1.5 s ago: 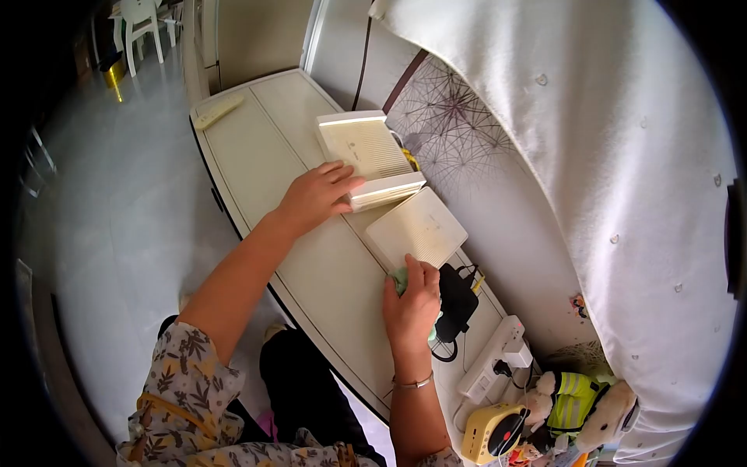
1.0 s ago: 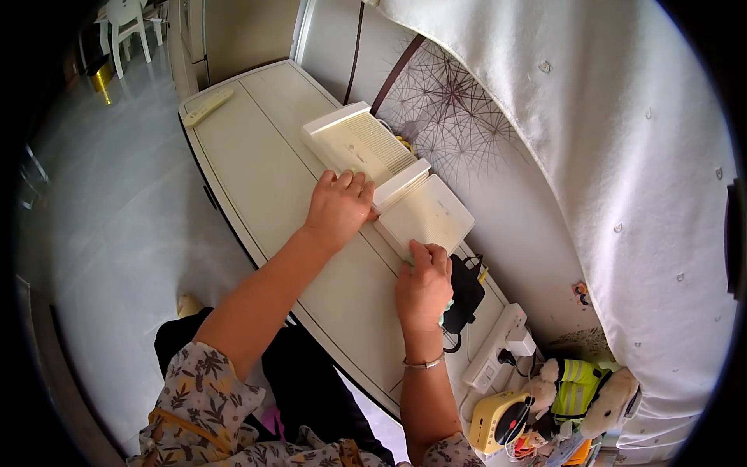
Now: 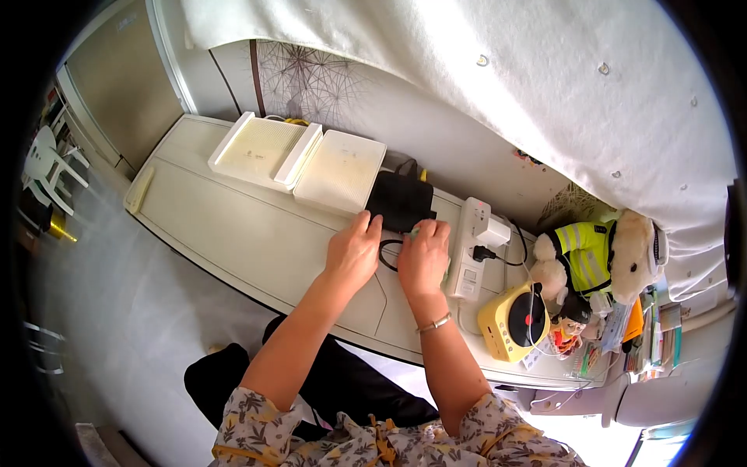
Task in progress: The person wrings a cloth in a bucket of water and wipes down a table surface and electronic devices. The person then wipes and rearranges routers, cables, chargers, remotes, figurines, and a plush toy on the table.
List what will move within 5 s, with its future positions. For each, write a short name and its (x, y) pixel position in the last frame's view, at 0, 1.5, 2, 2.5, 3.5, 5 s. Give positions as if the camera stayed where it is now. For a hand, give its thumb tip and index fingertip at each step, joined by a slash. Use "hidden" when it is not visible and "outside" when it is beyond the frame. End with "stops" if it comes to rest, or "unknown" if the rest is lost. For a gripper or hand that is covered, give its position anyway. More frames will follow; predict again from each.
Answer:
green cleaning cloth: (417, 233) (340, 244) (338, 244) (319, 237) (315, 236) (266, 238)
left hand: (373, 241)/(377, 220) (366, 201)/(351, 168) (359, 208)/(354, 175) (402, 247)/(419, 221) (227, 147)/(213, 145) (193, 215)/(187, 196)
right hand: (407, 239)/(420, 228) (309, 275)/(302, 253) (310, 278)/(302, 254) (304, 276)/(299, 248) (301, 271)/(293, 244) (256, 274)/(250, 246)

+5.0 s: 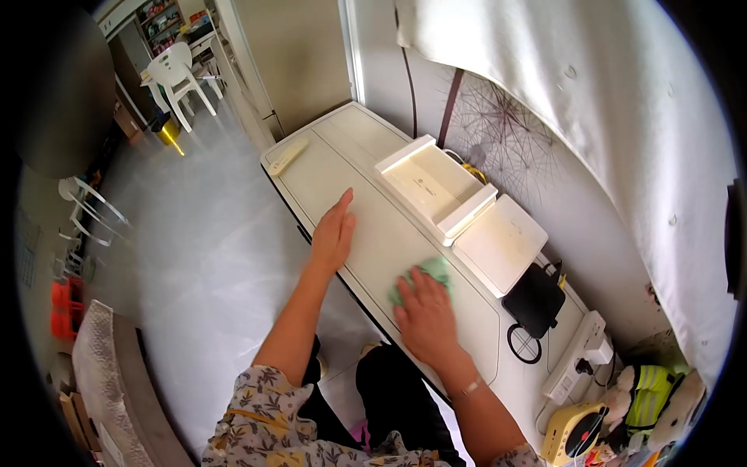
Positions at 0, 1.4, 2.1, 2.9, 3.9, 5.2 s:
green cleaning cloth: (425, 280) (297, 178) (287, 179) (494, 407) (522, 432) outside
cream remote control: (288, 156) (279, 157) (245, 193) (380, 151) (399, 200) (399, 200)
left hand: (352, 219)/(350, 195) (277, 170)/(265, 158) (243, 210)/(229, 195) (369, 163)/(357, 139) (455, 360)/(455, 326) (457, 384)/(473, 364)
right hand: (399, 308)/(404, 280) (293, 189)/(289, 177) (281, 201)/(274, 184) (470, 430)/(473, 406) (497, 455)/(499, 432) outside

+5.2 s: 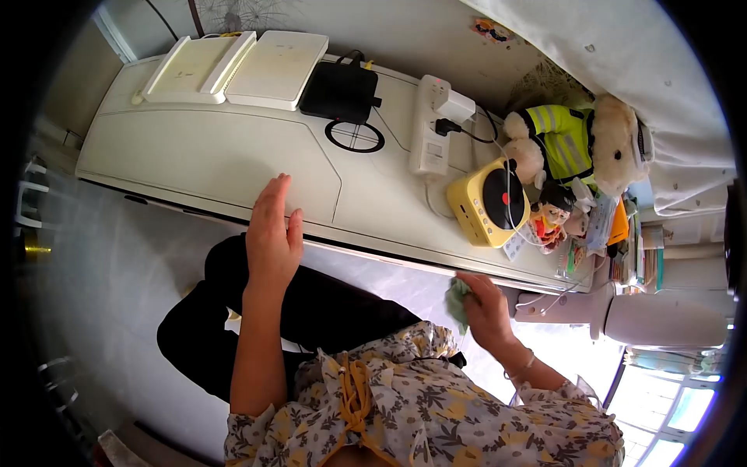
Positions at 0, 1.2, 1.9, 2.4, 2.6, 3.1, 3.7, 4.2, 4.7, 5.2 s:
green cleaning cloth: (459, 302) (317, 195) (399, 230) (399, 227) (384, 232) (497, 278) (529, 279) hidden hidden hidden
pill blister pack: (517, 243) (517, 243) (517, 243) (517, 243) (517, 243) (517, 243) (529, 244) (527, 236) (529, 238) (536, 241)
left hand: (294, 211)/(288, 177) (280, 207)/(280, 175) (306, 209)/(289, 163) (312, 213)/(298, 186) (333, 251)/(326, 232) (460, 306)/(457, 281) (538, 262)/(521, 245) (543, 259)/(522, 239) (536, 249)/(514, 243) (525, 264)/(517, 256)
right hand: (468, 298)/(460, 275) (331, 236)/(318, 204) (413, 259)/(392, 240) (413, 263)/(392, 240) (412, 258)/(384, 241) (511, 297)/(504, 285) (540, 297)/(530, 290) (539, 299)/(532, 295) stops

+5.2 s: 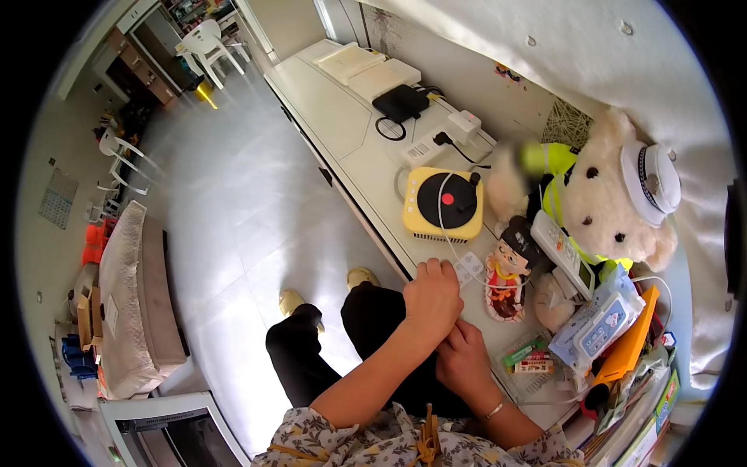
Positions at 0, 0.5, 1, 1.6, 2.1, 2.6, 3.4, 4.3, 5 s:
pill blister pack: (467, 269) (339, 178) (351, 125) stops
yellow record-player speaker: (444, 203) (444, 203) (444, 203) (443, 209) (380, 211) (365, 190) (373, 145) stops
white remote with display: (564, 253) (564, 253) (564, 253) (564, 253) (564, 253) (564, 253) (564, 253) (556, 259) (313, 120)
left hand: (451, 297)/(442, 273) (334, 197)/(321, 187) (353, 141)/(345, 112) (418, 241)/(438, 170) (368, 253)/(359, 179) (343, 223)/(354, 158) (368, 170)/(356, 128) (537, 258)/(535, 226) (304, 133)/(289, 132)

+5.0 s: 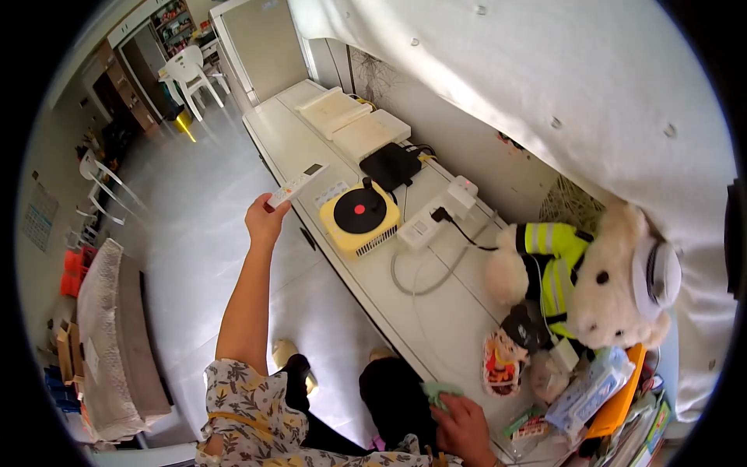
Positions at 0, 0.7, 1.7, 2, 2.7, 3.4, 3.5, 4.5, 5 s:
green cleaning cloth: (440, 395) (441, 394) (442, 394) (442, 394) (437, 401) (428, 382) (429, 378) (443, 399) (439, 395)
white remote with display: (296, 186) (322, 173) stops
blue wet wipes pack: (591, 391) (591, 391) (575, 416) (271, 195) (298, 142) stops
green wipes pack with pink lid: (626, 429) (626, 429) (626, 429) (626, 429) (626, 429) (626, 429) (626, 429) (446, 347) (324, 194)
left hand: (287, 202)/(270, 198) (309, 186)/(291, 168) (564, 446)/(563, 410) (262, 194)/(267, 198) (289, 167)/(287, 163) outside/(599, 448) (606, 465)/(598, 451) (356, 429)/(373, 399) unknown
right hand: (444, 423)/(433, 406) (443, 429)/(441, 409) (439, 428)/(442, 409) (440, 424)/(433, 407) (445, 424)/(440, 410) (420, 408)/(424, 394) (417, 404)/(421, 394) (442, 429)/(440, 414) unknown

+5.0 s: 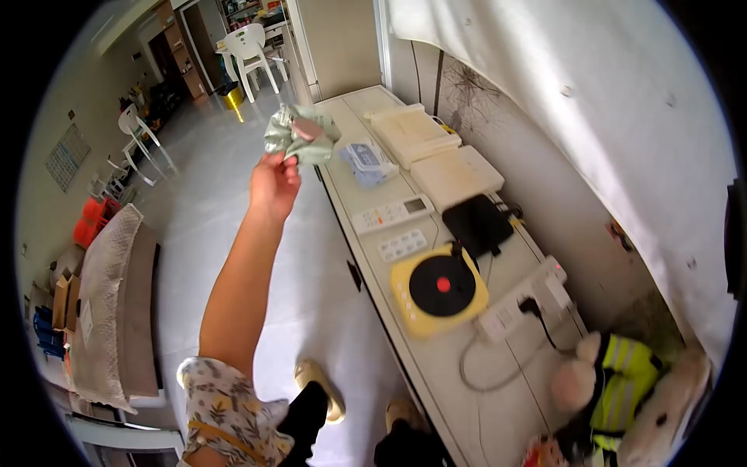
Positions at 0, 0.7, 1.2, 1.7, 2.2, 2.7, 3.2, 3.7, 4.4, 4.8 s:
green cleaning cloth: outside outside (487, 416) outside outside outside outside stops
green wipes pack with pink lid: (404, 254) (336, 131) stops
figurine with black hair buns: (552, 449) (552, 449) (552, 449) (552, 449) (543, 466) (529, 450) (523, 454) stops
white charger block: (594, 461) (594, 461) (594, 461) (594, 461) (594, 461) (594, 461) (592, 458) (594, 444) hidden outside
white cable with plug: (480, 432) (480, 432) (480, 432) (480, 432) (480, 432) (480, 432) (498, 408) (558, 418) (514, 389) (549, 406)

